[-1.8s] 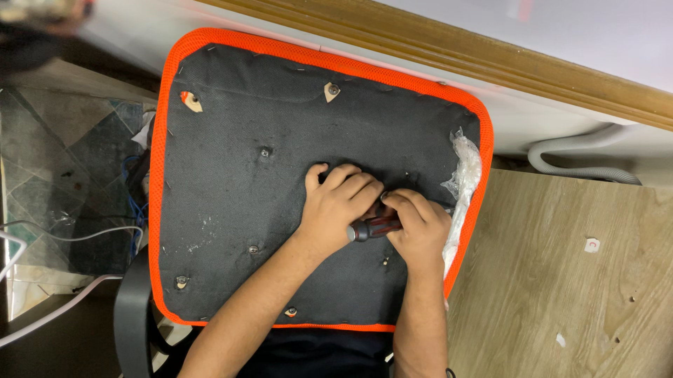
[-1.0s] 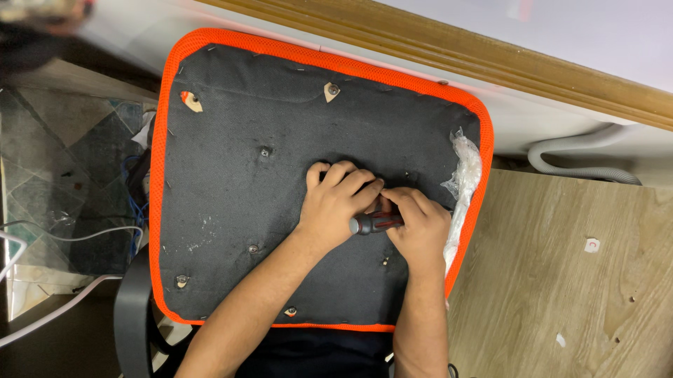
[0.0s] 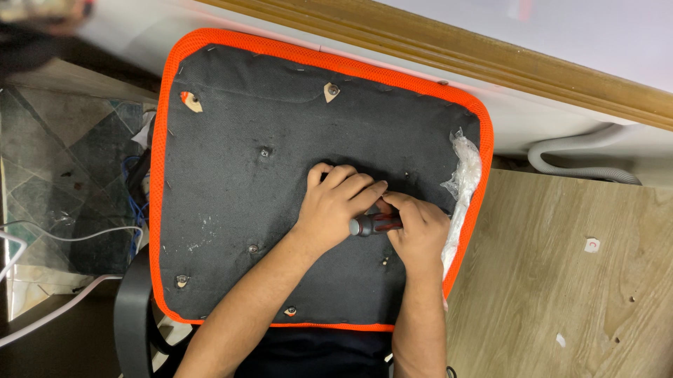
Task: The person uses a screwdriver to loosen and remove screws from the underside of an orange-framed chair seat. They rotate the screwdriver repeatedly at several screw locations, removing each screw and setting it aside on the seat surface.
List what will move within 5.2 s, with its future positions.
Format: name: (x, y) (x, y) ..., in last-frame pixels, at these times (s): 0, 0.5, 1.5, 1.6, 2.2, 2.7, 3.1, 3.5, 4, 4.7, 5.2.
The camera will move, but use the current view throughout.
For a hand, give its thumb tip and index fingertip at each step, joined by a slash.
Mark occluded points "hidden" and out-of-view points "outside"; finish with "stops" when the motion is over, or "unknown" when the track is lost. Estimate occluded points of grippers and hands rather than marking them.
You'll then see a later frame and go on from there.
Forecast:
red and black screwdriver: (385, 223) (379, 226) (377, 233) (379, 231) (382, 234) (379, 234) (379, 233) (379, 233) (382, 235) (385, 237) (379, 245)
left hand: (376, 200)/(382, 184) (367, 195)/(379, 182) (368, 205)/(384, 183) (371, 203)/(383, 180) (368, 197)/(367, 192) (370, 202)/(374, 189) (365, 201)/(366, 196) (368, 201)/(372, 192) (369, 200)/(375, 193) (370, 198)/(365, 194) (366, 195)/(367, 189)
right hand: (383, 198)/(391, 198) (385, 194)/(384, 187) (388, 199)/(393, 202) (391, 196)/(395, 200) (390, 195)/(392, 195) (390, 195)/(392, 196) (387, 193)/(390, 194) (389, 193)/(391, 193) (386, 194)/(389, 194) (383, 198)/(391, 199) (369, 205)/(379, 196)

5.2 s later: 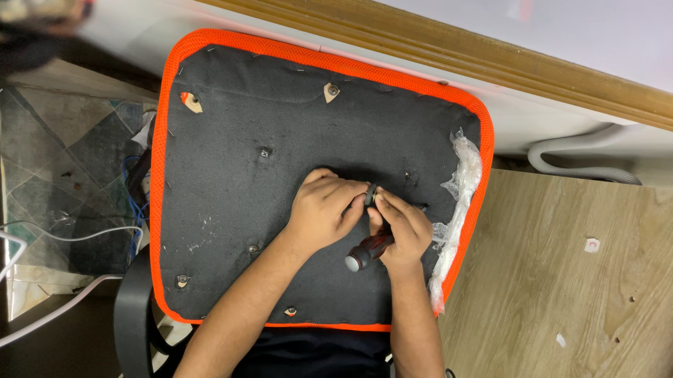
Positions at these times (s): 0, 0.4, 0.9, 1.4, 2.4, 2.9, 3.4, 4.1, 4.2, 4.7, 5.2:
red and black screwdriver: (379, 245) (375, 241) (374, 246) (377, 244) (373, 230) (422, 242) (437, 233) (407, 259) (401, 259) (399, 267) (393, 258)
small black round cap: (370, 195) (376, 201) (376, 202) (357, 209) hidden hidden hidden hidden hidden hidden hidden
small metal screw: (376, 195) hidden hidden hidden hidden hidden hidden hidden hidden hidden (338, 239)
left hand: (365, 194)/(367, 188) (374, 206)/(370, 198) (374, 205)/(372, 200) (350, 209)/(349, 203) (344, 207)/(343, 192) (367, 246)/(377, 190) (357, 255)/(373, 196) (336, 252)/(344, 212) (338, 246)/(343, 216) (335, 240)/(334, 240) (330, 235)/(327, 233)
right hand: (369, 205)/(378, 196) (377, 200)/(385, 196) (379, 205)/(386, 200) (377, 205)/(394, 206) (362, 202)/(389, 204) (436, 248)/(416, 208) (424, 203)/(430, 195) (375, 243)/(384, 244) (367, 240)/(376, 242) (365, 258)/(388, 246) (376, 270)/(406, 238)

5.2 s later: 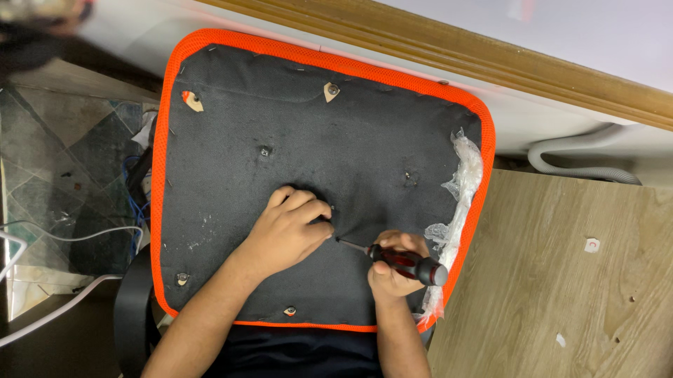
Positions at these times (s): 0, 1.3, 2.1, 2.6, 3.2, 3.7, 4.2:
red and black screwdriver: (393, 258) (389, 253) (383, 248) (391, 242) (400, 238) stops
small metal screw: (338, 239) (335, 207) hidden hidden hidden hidden hidden
left hand: (330, 235)/(327, 234) (330, 218)/(329, 204) (336, 213)/(339, 206) stops
right hand: (376, 271)/(406, 238) (381, 266)/(425, 234) (363, 243)/(393, 226) (375, 240)/(416, 228) (396, 248)/(428, 222) (402, 246)/(444, 225) (401, 243)/(448, 230)

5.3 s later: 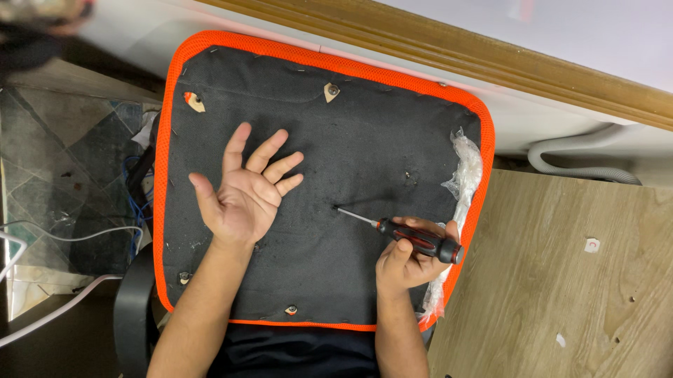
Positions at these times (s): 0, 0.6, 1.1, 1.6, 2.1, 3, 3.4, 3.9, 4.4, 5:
red and black screwdriver: (406, 234) (400, 241) (400, 236) (398, 234) (400, 231) (403, 228) (423, 207) (413, 218) (401, 243) (407, 238)
left hand: (187, 177)/(245, 125) (335, 214)/(343, 202) (337, 213)/(342, 203) (211, 163)/(270, 124) (215, 169)/(284, 145) (236, 189)/(303, 171) (363, 315)/(352, 281) (363, 303)/(360, 292) (328, 324)/(360, 290) (335, 312)/(365, 268)
right hand: (405, 244)/(455, 226) (397, 252)/(462, 244) (383, 233)/(443, 234) (382, 234)/(440, 231) (385, 232)/(443, 228) (387, 230)/(446, 225) (419, 211)/(453, 197) (404, 223)/(456, 208) (390, 247)/(442, 235) (397, 242)/(446, 225)

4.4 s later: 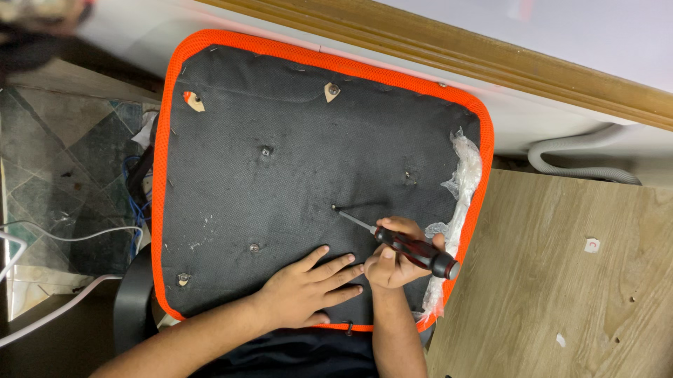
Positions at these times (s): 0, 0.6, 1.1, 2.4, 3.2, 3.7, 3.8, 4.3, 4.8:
red and black screwdriver: (401, 243) (407, 237) (393, 241) (364, 239) (363, 237) (363, 237) (361, 240) (363, 239) (371, 235)
left hand: (328, 323)/(360, 289) (335, 311)/(365, 268) (347, 216)/(354, 202) (341, 215)/(343, 209) stops
right hand: (390, 246)/(442, 234) (396, 242)/(446, 224) (370, 237)/(431, 231) (276, 326)/(270, 292) (313, 332)/(327, 280) (325, 295)/(354, 252) (336, 289)/(372, 248) (341, 293)/(380, 257) (342, 278)/(387, 239)

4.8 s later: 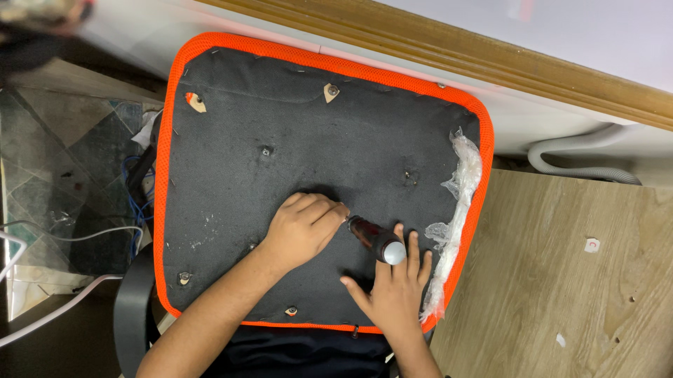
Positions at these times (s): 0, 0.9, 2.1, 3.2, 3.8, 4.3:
red and black screwdriver: (371, 235) (398, 243) (385, 240) (389, 247) (390, 230) (393, 236)
right hand: (342, 278)/(387, 239) (368, 232)/(413, 210) (354, 230)/(400, 215) (359, 233)/(392, 216) (365, 231)/(397, 209) (369, 233)/(412, 218)

